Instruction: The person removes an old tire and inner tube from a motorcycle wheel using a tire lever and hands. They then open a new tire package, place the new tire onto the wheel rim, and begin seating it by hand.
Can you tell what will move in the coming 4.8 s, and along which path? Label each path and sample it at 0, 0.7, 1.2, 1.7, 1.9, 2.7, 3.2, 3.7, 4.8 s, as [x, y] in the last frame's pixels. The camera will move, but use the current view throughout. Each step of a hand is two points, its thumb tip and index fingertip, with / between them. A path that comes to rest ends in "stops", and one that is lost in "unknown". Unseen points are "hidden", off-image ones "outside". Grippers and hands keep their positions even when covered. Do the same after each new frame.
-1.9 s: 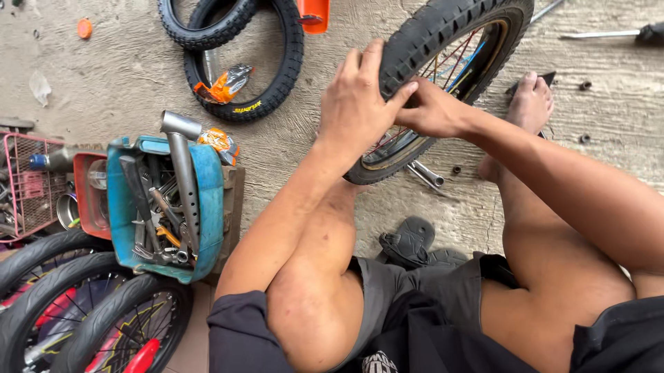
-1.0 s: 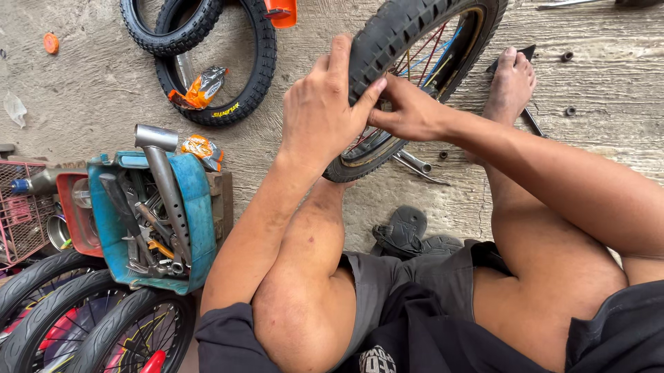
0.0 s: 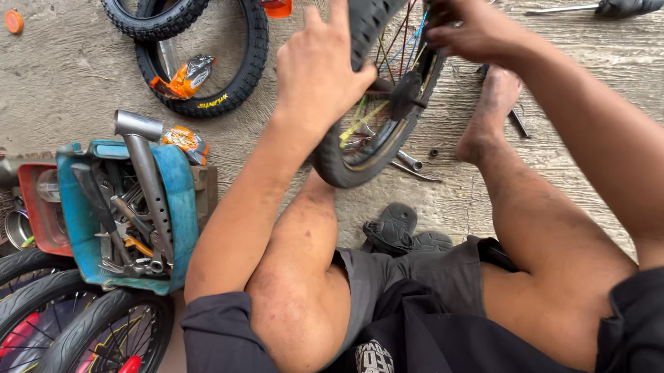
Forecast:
small wheel with colored spokes and worn black tire: [382, 83] [477, 108] [416, 110] [366, 115] [363, 122] [366, 129] [381, 144] [380, 150] [372, 139]
left hand: [369, 71]/outside [453, 94]/[441, 48] [424, 83]/[389, 57] [314, 105]/[278, 66] [298, 119]/[274, 86] [284, 110]/[270, 84] [312, 155]/[285, 131] [310, 172]/[279, 136] [384, 118]/[355, 96]
right hand: [433, 29]/[429, 15] outside/[477, 7] [410, 164]/[412, 124] [311, 168]/[313, 108] [311, 146]/[305, 107] [300, 113]/[290, 89] [296, 129]/[310, 118] [296, 142]/[292, 135] [344, 196]/[345, 169]

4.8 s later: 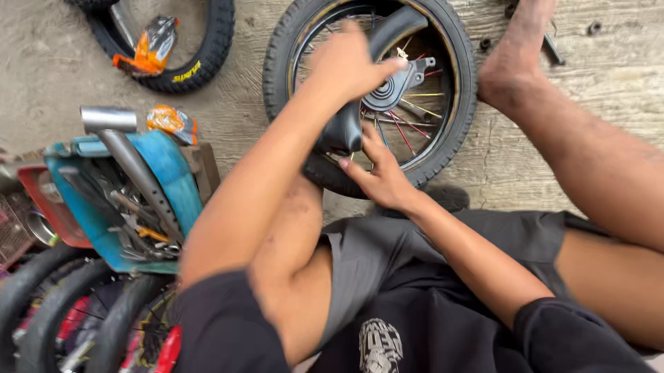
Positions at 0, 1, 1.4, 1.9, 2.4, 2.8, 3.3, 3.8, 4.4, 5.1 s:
small wheel with colored spokes and worn black tire: [371, 91] [385, 65] [388, 61] [386, 68] [399, 65] [420, 51] [392, 46] [397, 82] [405, 68] [406, 55]
black rubber inner tube: [363, 78] [391, 96] [359, 42] [404, 47] [449, 80] [418, 143] [503, 113] [417, 40] [370, 10] [366, 47]
left hand: [384, 62]/[347, 37] outside outside outside outside outside outside outside [395, 31]/[403, 10] [440, 77]/[441, 63]
right hand: [347, 164]/[344, 132] [442, 58]/[447, 44] outside [427, 21]/[421, 3] [494, 78]/[500, 45] [438, 161]/[429, 130] [618, 126]/[623, 106] [494, 20]/outside [424, 46]/[425, 17] [453, 9]/outside

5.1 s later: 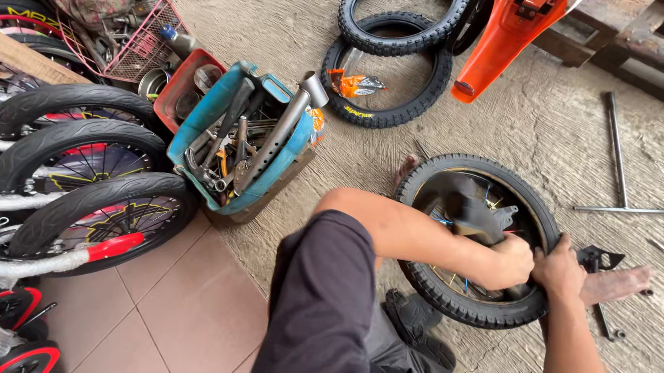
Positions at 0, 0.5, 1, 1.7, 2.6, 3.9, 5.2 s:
small wheel with colored spokes and worn black tire: [477, 240] [478, 240] [476, 223] [468, 221] [487, 211] [489, 214] [452, 220]
black rubber inner tube: [469, 212] [431, 202] [480, 187] [522, 175] [518, 164] [519, 199] [497, 221]
left hand: [500, 274]/[507, 267] [466, 220]/[467, 217] unknown
right hand: [532, 246]/[570, 230] [534, 246]/[569, 230] [521, 240]/[564, 231] [446, 245]/[444, 256] [492, 204]/[490, 207] [457, 211]/[445, 217] [414, 211]/[403, 210]

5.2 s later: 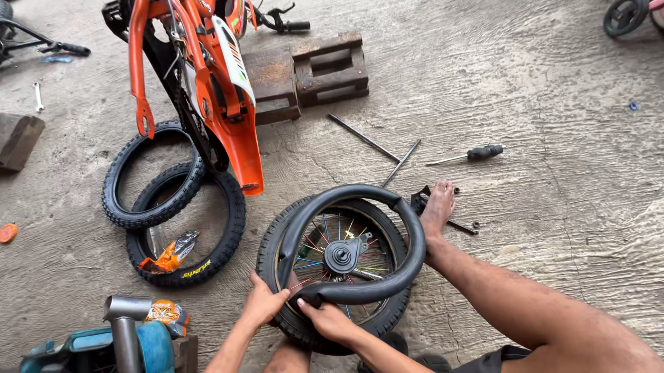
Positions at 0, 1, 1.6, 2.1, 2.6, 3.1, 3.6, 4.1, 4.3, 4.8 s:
black rubber inner tube: [353, 245] [361, 242] [365, 264] [362, 259] [362, 260] [360, 257] [367, 259] [362, 256] [360, 260] [358, 265]
left hand: [286, 291]/[247, 271] [286, 306]/[252, 272] [286, 315]/[252, 275] [286, 311]/[253, 275] [291, 314]/[291, 287] [304, 317]/[299, 286] [305, 308]/[300, 294] [277, 343]/[295, 296] [279, 340]/[293, 307] [286, 318]/[290, 312]
right hand: [301, 302]/[298, 306] [318, 299]/[310, 300] [305, 334]/[296, 321] [311, 305]/[299, 310] [312, 326]/[299, 304] [306, 324]/[301, 304] [313, 312]/[307, 308] [306, 325]/[317, 328] [296, 331]/[292, 303] [292, 332]/[288, 312]

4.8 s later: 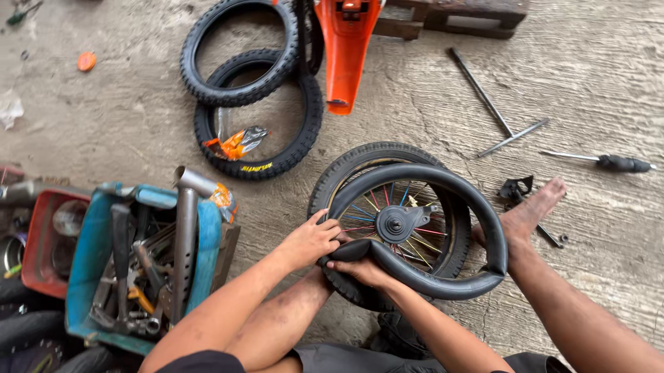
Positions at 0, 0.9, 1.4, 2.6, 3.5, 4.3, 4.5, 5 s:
black rubber inner tube: [417, 230] [409, 226] [410, 222] [426, 218] [420, 240] [455, 216] [461, 226] [589, 177]
left hand: [327, 250]/[332, 245] [324, 254]/[325, 253] [327, 280]/[334, 245] [344, 254]/[350, 242] [344, 247]/[347, 239] [373, 250]/[375, 243] [422, 261]/[430, 242] [343, 239]/[322, 229]
right hand: [330, 265]/[329, 244] [329, 277]/[328, 264] [335, 271]/[331, 241] [345, 266]/[342, 248] [338, 259]/[340, 248] [364, 265]/[366, 244] [409, 254]/[407, 229] [517, 182]/[512, 160]

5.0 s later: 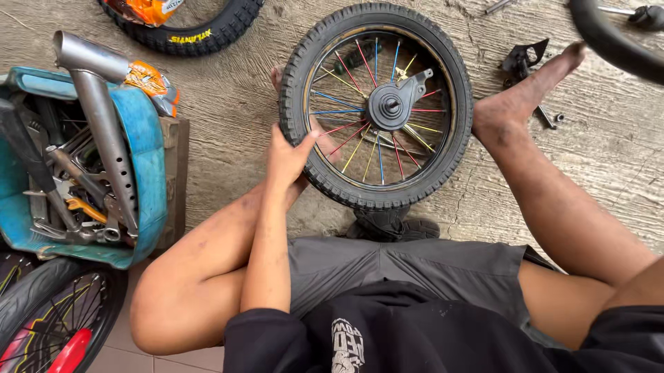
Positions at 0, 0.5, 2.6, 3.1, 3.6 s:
small wheel with colored spokes and worn black tire: [376, 107] [387, 96] [518, 104] [496, 99] [466, 97]
black rubber inner tube: [622, 41] outside stops
left hand: [311, 133]/[285, 122] [335, 112]/[308, 92] [587, 151]/[589, 134] [509, 138]/[517, 99] [451, 80]/[457, 72]
right hand: [531, 51]/[531, 17] [508, 84]/[509, 42] unknown

